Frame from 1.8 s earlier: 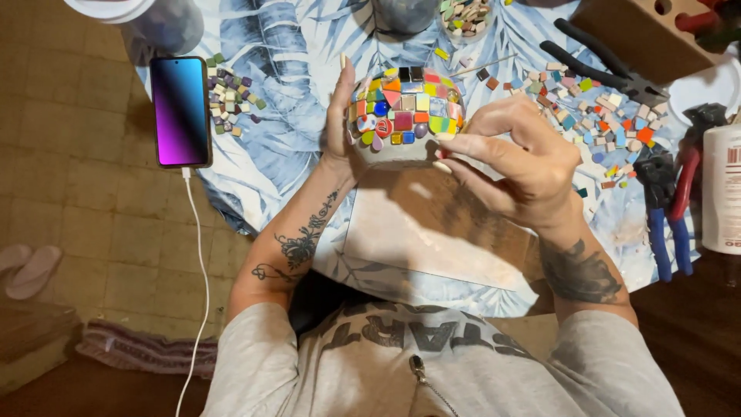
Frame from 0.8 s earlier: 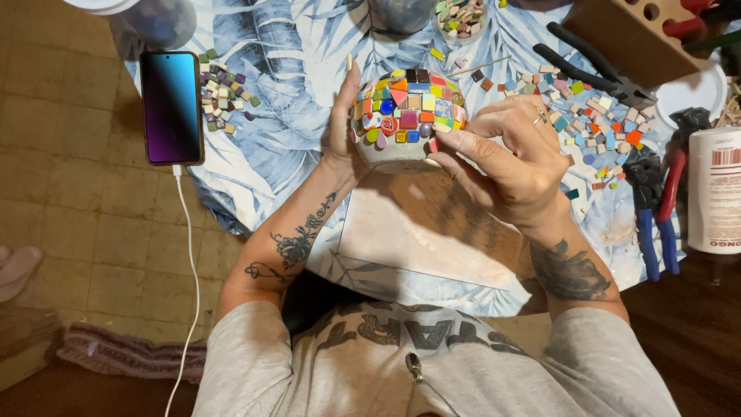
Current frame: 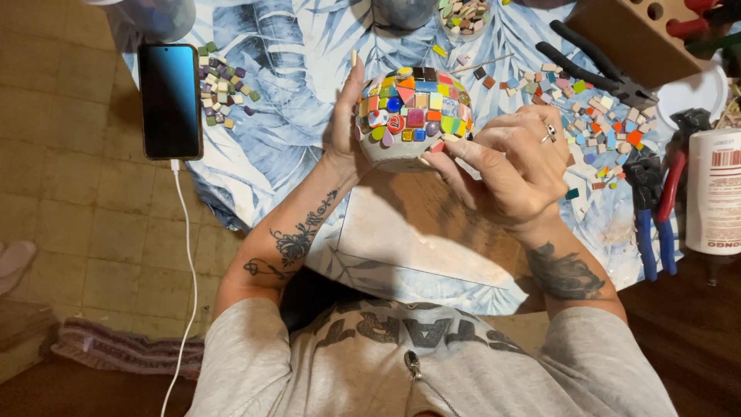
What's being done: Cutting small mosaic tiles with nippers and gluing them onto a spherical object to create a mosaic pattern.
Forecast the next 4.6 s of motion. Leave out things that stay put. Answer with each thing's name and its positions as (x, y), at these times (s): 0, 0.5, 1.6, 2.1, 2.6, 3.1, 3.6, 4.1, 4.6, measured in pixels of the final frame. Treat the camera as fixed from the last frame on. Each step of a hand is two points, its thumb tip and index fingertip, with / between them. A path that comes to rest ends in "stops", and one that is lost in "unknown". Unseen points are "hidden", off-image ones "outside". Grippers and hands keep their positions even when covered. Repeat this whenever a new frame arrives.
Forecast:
round mosaic-covered pot: (413, 117) (413, 118) (423, 131) (423, 131) (424, 132) (425, 132) (424, 132) (420, 133) (407, 125)
small coral-pink tile: (437, 147) (437, 149) hidden (442, 158) (445, 156) (446, 157) (444, 157) (441, 162) (425, 160)
left hand: (361, 64)/(430, 82) (362, 63)/(420, 87) (378, 68)/(441, 96) (377, 69)/(441, 95) (376, 71)/(428, 89) (375, 68)/(438, 97) (375, 68)/(440, 96) (368, 71)/(428, 95) (342, 66)/(366, 62)
right hand: (424, 153)/(451, 142) (439, 149)/(453, 136) (458, 157)/(438, 146) (447, 169)/(472, 142) (447, 156)/(471, 153) (445, 158)/(468, 148) (441, 154)/(467, 150) (497, 174)/(512, 145) (440, 191)/(441, 177)

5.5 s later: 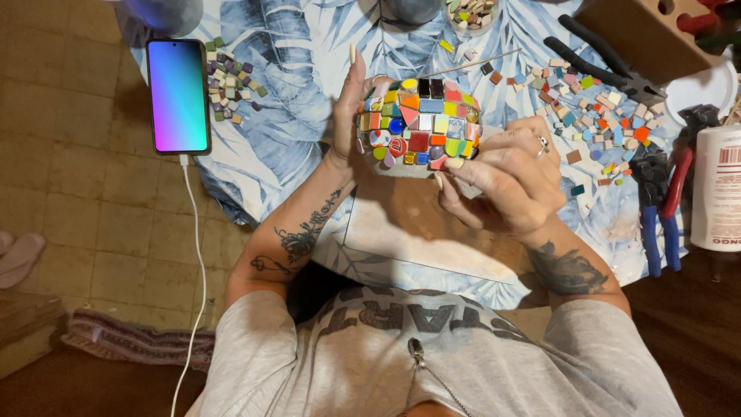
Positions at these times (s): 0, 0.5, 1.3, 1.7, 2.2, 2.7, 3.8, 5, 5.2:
left hand: (359, 58)/(378, 112) (358, 57)/(377, 110) (359, 57)/(369, 114) (359, 57)/(372, 115) (356, 59)/(373, 116) (357, 56)/(370, 116) (355, 52)/(372, 116) (361, 28)/(405, 94) (364, 24)/(408, 93)

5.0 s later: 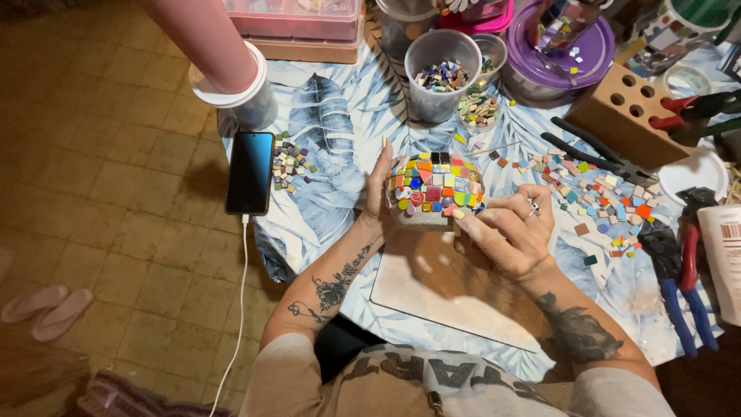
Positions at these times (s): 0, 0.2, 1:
left hand: (395, 129)/(425, 170) (397, 126)/(427, 170) (394, 133)/(439, 160)

